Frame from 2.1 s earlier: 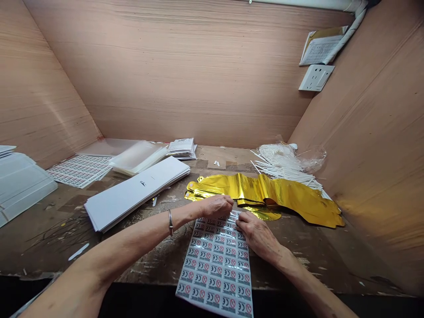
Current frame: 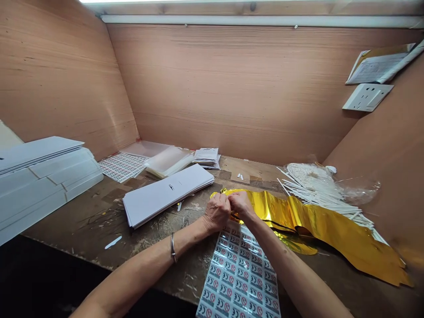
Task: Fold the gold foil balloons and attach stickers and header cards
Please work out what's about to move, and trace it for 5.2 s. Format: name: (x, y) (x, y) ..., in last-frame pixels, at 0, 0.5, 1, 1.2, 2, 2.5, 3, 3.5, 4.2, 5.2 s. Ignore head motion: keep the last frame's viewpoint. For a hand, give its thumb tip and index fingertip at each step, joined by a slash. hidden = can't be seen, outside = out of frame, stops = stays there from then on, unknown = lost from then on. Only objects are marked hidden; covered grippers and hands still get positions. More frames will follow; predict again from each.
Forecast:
sheet of CE warning stickers: (241, 272) (241, 272) (241, 272) (241, 272) (241, 272) (241, 272) (241, 272) (241, 272) (242, 281) (219, 266)
gold foil balloon: (259, 204) (260, 204) (258, 203) (258, 203) (259, 204) (260, 204) (259, 203) (260, 204) hidden (340, 233)
left hand: (226, 204)/(227, 204) (210, 204)/(210, 205) (209, 206)/(208, 208) (209, 207)/(209, 208) (216, 203)/(223, 204) (216, 201)/(220, 201) (214, 197)/(219, 201) (216, 195)/(225, 186) (247, 238)/(250, 237) (237, 254)/(238, 239)
right hand: (229, 200)/(231, 202) (230, 196)/(233, 197) (227, 196)/(228, 197) (225, 196)/(225, 198) (223, 198)/(226, 197) (220, 209)/(224, 206) (224, 207)/(224, 206) (227, 197)/(229, 202) unknown

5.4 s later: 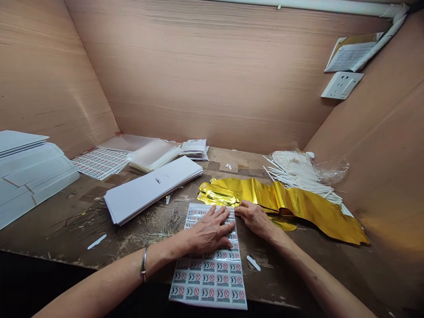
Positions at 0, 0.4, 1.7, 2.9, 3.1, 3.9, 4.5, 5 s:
left hand: (231, 244)/(233, 227) (232, 243)/(236, 229) (219, 192)/(219, 207) (210, 185)/(208, 186) (212, 186)/(212, 186) (204, 180)/(206, 181) (204, 190)/(209, 192) (198, 188)/(209, 177)
right hand: (238, 211)/(236, 216) (237, 211)/(235, 216) (236, 205)/(230, 203) (225, 192)/(221, 189) (221, 192)/(217, 190) (218, 194)/(211, 192) (209, 198)/(211, 193) (214, 185)/(216, 189)

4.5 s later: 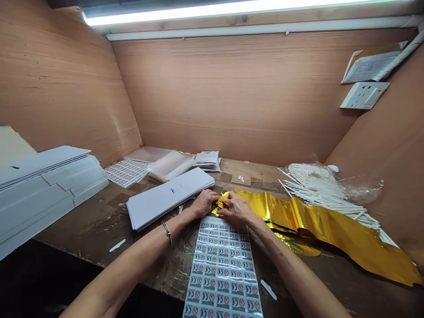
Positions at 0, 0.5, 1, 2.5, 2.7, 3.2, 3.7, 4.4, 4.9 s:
gold foil balloon: (261, 205) (261, 205) (321, 205) (343, 233) stops
left hand: (216, 202)/(221, 204) (210, 199)/(221, 189) (226, 213)/(226, 217) (242, 236)/(238, 237) (232, 209)/(233, 215) (217, 201)/(217, 204) (224, 206)/(224, 207) (213, 211)/(212, 214) (220, 215)/(221, 211)
right hand: (220, 211)/(222, 206) (226, 197)/(228, 202) (341, 201)/(351, 212) (250, 250)/(248, 258) (249, 252)/(248, 259) (241, 211)/(238, 213) (225, 199)/(228, 202) stops

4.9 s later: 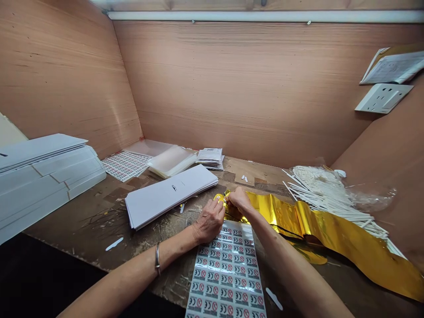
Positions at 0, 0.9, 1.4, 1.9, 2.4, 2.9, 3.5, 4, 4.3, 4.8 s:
gold foil balloon: (266, 207) (266, 207) (265, 207) (258, 207) (266, 202) (333, 215) (361, 250) stops
left hand: (224, 216)/(225, 212) (219, 202)/(221, 203) (216, 193)/(223, 194) (221, 192)/(229, 187) (240, 208)/(247, 206) (217, 206)/(223, 201) (236, 230)/(232, 238) (232, 229)/(228, 238) (233, 230)/(229, 237) (233, 237)/(227, 240)
right hand: (229, 198)/(229, 200) (225, 200)/(227, 198) (229, 202)/(229, 205) (242, 192)/(243, 200) (265, 190)/(263, 199) (375, 221)/(381, 226) (248, 247)/(248, 251) stops

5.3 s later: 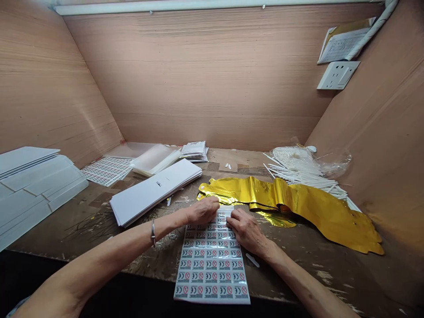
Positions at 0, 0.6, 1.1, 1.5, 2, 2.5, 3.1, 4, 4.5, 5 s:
left hand: (217, 211)/(214, 215) (218, 219)/(212, 222) (218, 211)/(215, 215) (204, 189)/(205, 192) (206, 191)/(206, 193) (211, 189)/(211, 190) (204, 183)/(205, 186) (206, 181)/(204, 187) (202, 189)/(206, 192) (202, 186)/(208, 182)
right hand: (230, 223)/(230, 227) (231, 223)/(229, 227) (230, 223)/(229, 227) (231, 223)/(229, 227) (231, 210)/(229, 213) (219, 190)/(217, 193) (215, 195)/(214, 199) (216, 196)/(211, 191) (208, 200)/(211, 196) (209, 187)/(213, 192)

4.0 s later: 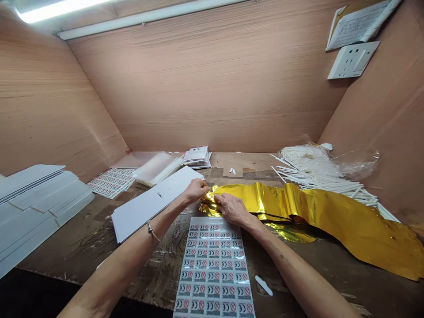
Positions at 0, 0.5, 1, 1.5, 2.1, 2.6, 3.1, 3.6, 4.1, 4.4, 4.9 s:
sheet of CE warning stickers: (215, 266) (215, 266) (215, 266) (215, 266) (209, 274) (200, 271) (191, 268) (193, 248) (192, 252) (194, 248) (212, 215)
stack of gold foil balloons: (287, 203) (287, 203) (287, 203) (287, 203) (287, 203) (281, 200) stops
gold foil balloon: (251, 197) (249, 198) (247, 200) (264, 182) (328, 216) hidden hidden hidden hidden hidden hidden
left hand: (208, 190)/(206, 197) (204, 199)/(209, 201) (204, 195)/(210, 191) (203, 206)/(209, 204) (213, 275)/(219, 251) unknown
right hand: (219, 206)/(214, 201) (210, 211)/(214, 206) (211, 196)/(216, 202) (283, 169)/(284, 176) (222, 201)/(219, 188) (202, 213)/(200, 207) (203, 209)/(204, 209) (206, 204)/(207, 204) (206, 203)/(208, 204) stops

